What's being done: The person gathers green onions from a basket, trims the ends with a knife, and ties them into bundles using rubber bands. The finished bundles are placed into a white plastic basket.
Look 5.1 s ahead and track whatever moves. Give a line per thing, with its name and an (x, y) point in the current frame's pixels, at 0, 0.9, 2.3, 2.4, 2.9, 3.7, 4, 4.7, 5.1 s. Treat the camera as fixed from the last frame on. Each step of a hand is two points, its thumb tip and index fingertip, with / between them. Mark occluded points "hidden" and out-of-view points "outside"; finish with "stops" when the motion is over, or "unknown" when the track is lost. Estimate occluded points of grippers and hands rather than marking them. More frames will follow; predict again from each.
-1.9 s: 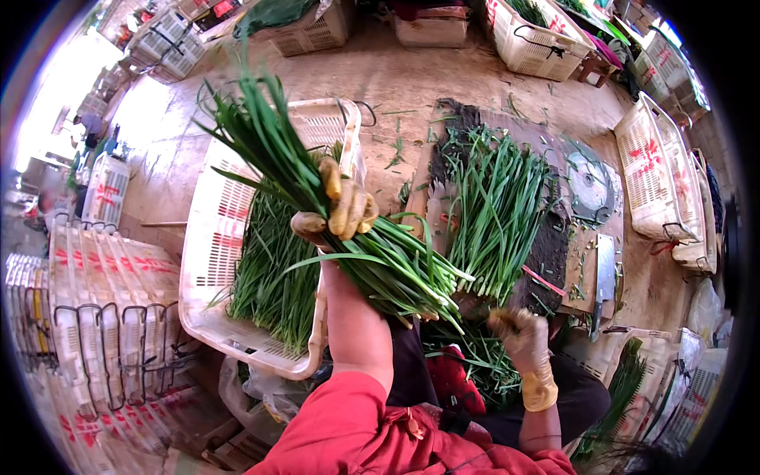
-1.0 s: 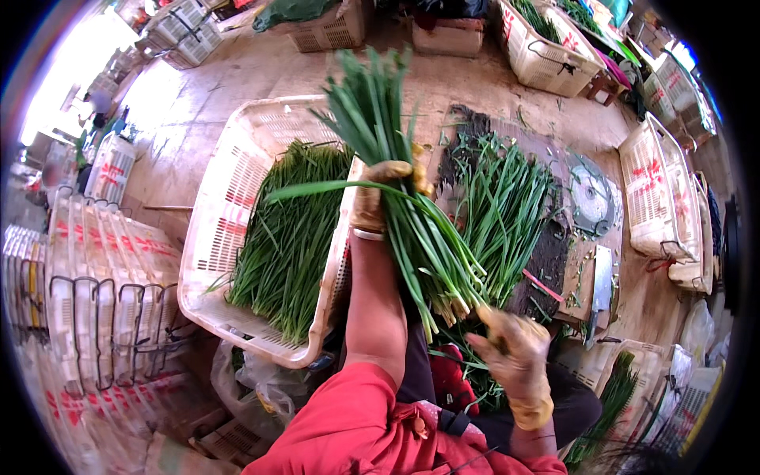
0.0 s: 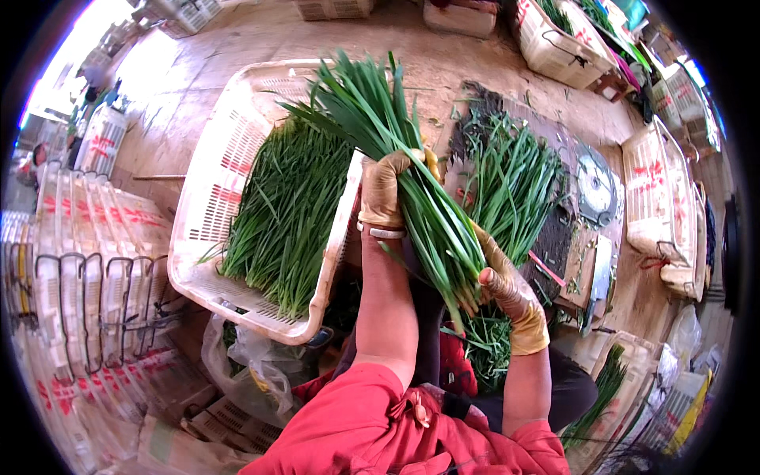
bunch of green onions: (404, 178) (406, 277) (543, 211) (542, 209) (540, 208) (541, 207) (525, 201) (560, 238) (601, 207)
steel cleaver: (600, 273) (600, 273) (600, 288) (587, 262) (595, 274) (613, 284) (621, 300) stops
left hand: (416, 152)/(425, 142) (410, 306)/(415, 239) (558, 257)/(560, 238) (557, 254)/(560, 238) (557, 256)/(560, 238) (559, 255)/(565, 241) (551, 258)/(562, 241) (553, 277)/(565, 271) (594, 287)/(599, 260)
right hand: (486, 282)/(472, 222) (451, 305)/(472, 232) (588, 291)/(594, 290) (566, 289)/(571, 283) (571, 303)/(571, 305) (590, 300)/(593, 304) (559, 271)/(579, 248) (541, 328)/(552, 318) (578, 340)/(606, 282)

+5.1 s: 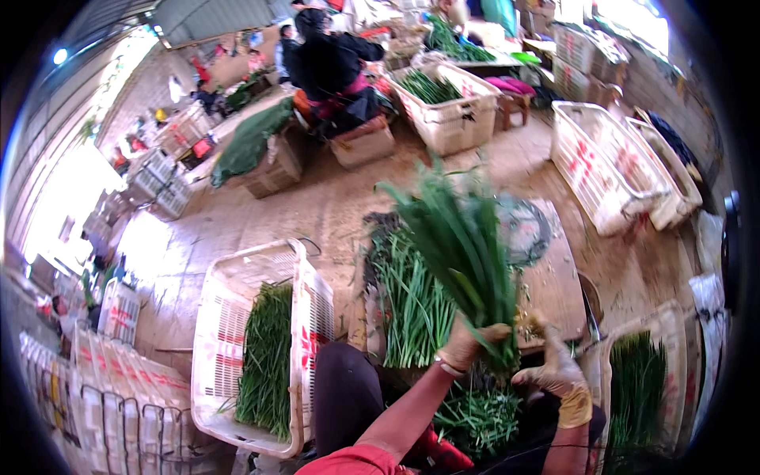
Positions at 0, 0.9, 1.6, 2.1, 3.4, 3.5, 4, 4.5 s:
bunch of green onions: (465, 264) (372, 285) (237, 385) (235, 389) outside outside outside outside
left hand: (507, 331)/(506, 302) (416, 290)/(396, 278) (234, 388)/(222, 372) (242, 398)/(234, 381) outside outside (224, 440)/(209, 438) (237, 421)/(213, 417)
right hand: (509, 386)/(528, 315) (459, 349)/(456, 294) (430, 410)/(433, 397) (317, 368)/(320, 365) (360, 354)/(360, 344) (352, 348)/(351, 334) (304, 426)/(284, 422) (310, 427)/(307, 426)

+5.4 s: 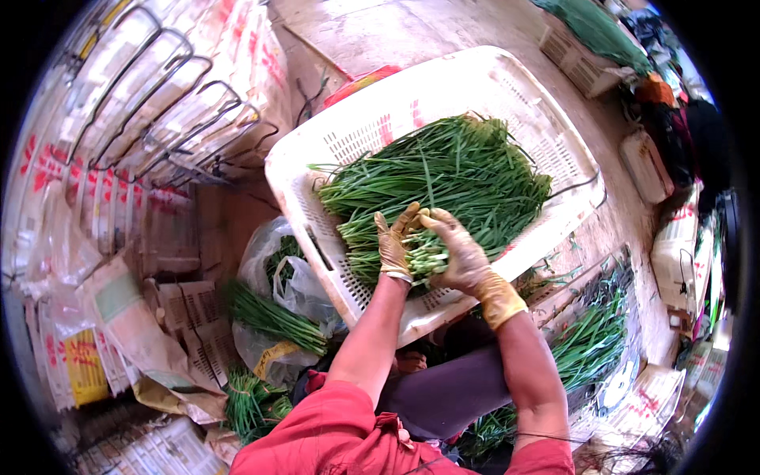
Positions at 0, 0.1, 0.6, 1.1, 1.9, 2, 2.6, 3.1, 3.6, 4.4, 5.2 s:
bunch of green onions: (427, 249) (419, 255) (463, 231) (459, 239) (433, 244) (437, 238) (524, 239) (525, 328) outside (619, 434) (554, 335)
left hand: (371, 215)/(408, 211) (372, 212)/(417, 211) (403, 264)/(390, 256) (388, 281)/(383, 280) (427, 229)/(430, 220) (428, 232)/(434, 224) (419, 251)/(483, 290) (526, 369)/(537, 351) outside/(615, 441) (592, 433)/(604, 422) (555, 315)/(595, 295)
right hand: (431, 268)/(427, 227) (420, 284)/(406, 228) (463, 219)/(468, 210) (457, 231)/(463, 219) (435, 267)/(441, 206) (435, 257)/(439, 213) (500, 265)/(519, 247) (569, 456)/(579, 404) outside/(591, 463) outside/(623, 456) (483, 422)/(486, 420)

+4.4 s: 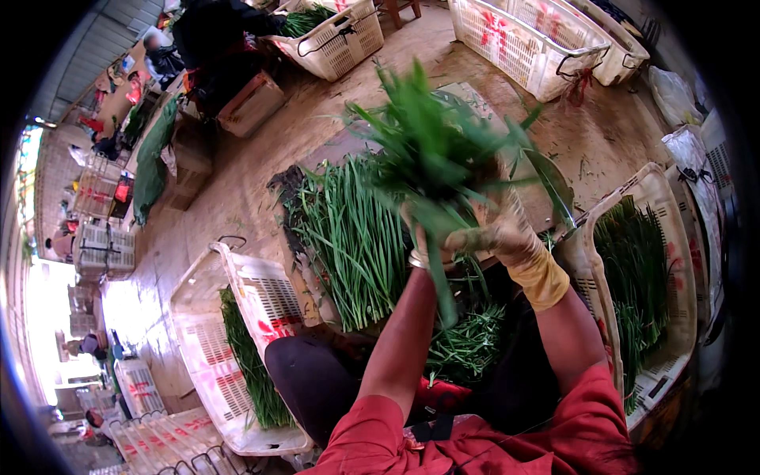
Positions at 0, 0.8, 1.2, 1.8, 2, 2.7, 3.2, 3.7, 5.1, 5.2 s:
bunch of green onions: (439, 160) (249, 370) (246, 379) (272, 372) (275, 376) (245, 347) (259, 328) (264, 313) (281, 311) (281, 315)
left hand: (465, 195)/(449, 174) (229, 379)/(212, 355) (239, 397)/(229, 381) (223, 370)/(225, 344) (231, 370)/(230, 350) (236, 330)/(225, 333) (246, 307)/(243, 310) (252, 296)/(247, 301) (257, 295)/(262, 302) (258, 296)/(262, 303)
right hand: (466, 245)/(479, 128) (406, 375)/(409, 368) (328, 376)/(317, 340) (407, 364)/(414, 331) (362, 366)/(348, 343) (330, 385)/(328, 365) (419, 354)/(425, 347) (335, 362)/(339, 355) (344, 363)/(345, 361) (362, 368)/(364, 366)

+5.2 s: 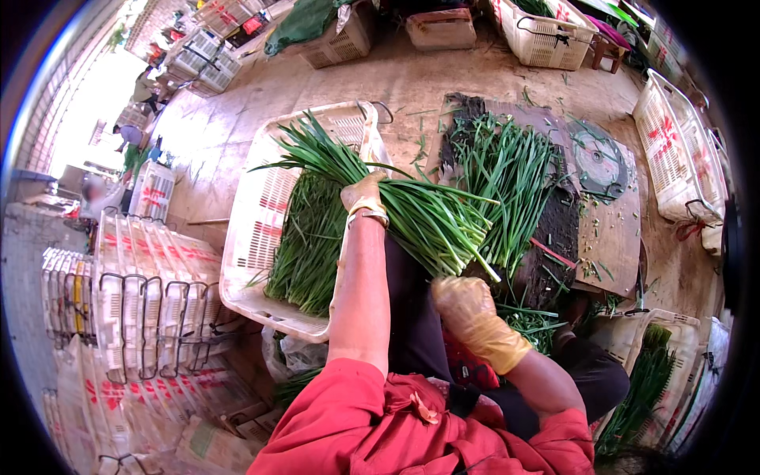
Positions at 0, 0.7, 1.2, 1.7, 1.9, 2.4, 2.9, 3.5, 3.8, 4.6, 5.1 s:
bunch of green onions: (386, 199) (385, 195) (375, 222) (374, 229) (376, 229) (367, 235) (365, 234) (364, 232) (370, 228) (354, 261) (344, 258)
left hand: (381, 168)/(374, 177) (381, 168)/(374, 171) (342, 202)/(343, 183) (332, 230)/(337, 194) (332, 231)/(333, 204) (327, 235)/(332, 216) (323, 237)/(332, 212) (325, 230)/(331, 208) (330, 226)/(339, 200) (316, 254)/(316, 254) (309, 250)/(308, 255)
right hand: (446, 292)/(448, 292) (451, 273)/(454, 275) (544, 257)/(524, 246) (473, 274)/(479, 252) (450, 277)/(458, 252) (481, 297)/(486, 294) (443, 291)/(451, 285) (505, 315)/(513, 311) (437, 293)/(422, 274) (481, 310)/(495, 281) (470, 308)/(474, 306)

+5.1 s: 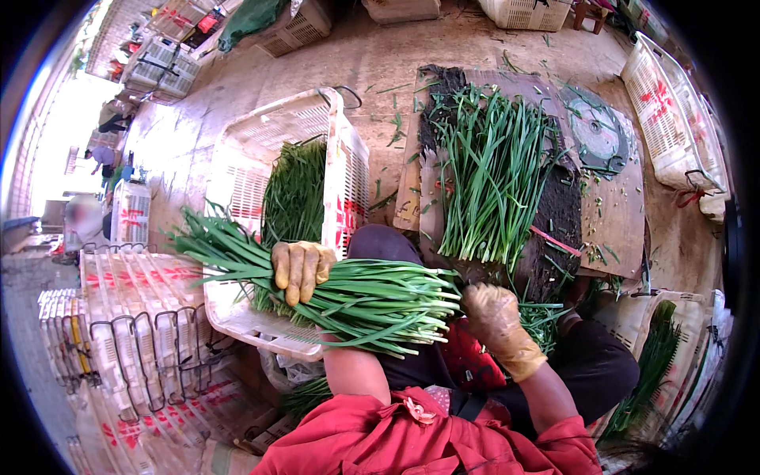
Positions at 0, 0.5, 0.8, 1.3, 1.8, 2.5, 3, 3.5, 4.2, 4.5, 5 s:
bunch of green onions: (323, 285) (324, 298) (327, 300) (324, 291) (324, 283) (322, 279) (330, 269) (336, 267) (327, 268) (306, 260) (341, 245)
left hand: (282, 282)/(282, 288) (280, 307)/(280, 310) (289, 309)/(294, 314) (284, 292)/(286, 296) (287, 286)/(296, 279) (274, 284)/(284, 262) (279, 283)/(296, 255) (281, 271)/(289, 249) (290, 269)/(299, 253) (298, 263)/(310, 244) (222, 365)/(236, 360)
right hand: (470, 310)/(473, 307) (451, 302)/(456, 284) (464, 317)/(463, 313) (441, 324)/(429, 306) (438, 321)/(433, 307) (552, 338)/(552, 326) (422, 320)/(424, 307) (542, 351)/(545, 347) (441, 349)/(422, 263) (408, 339)/(413, 246) (420, 301)/(416, 235)

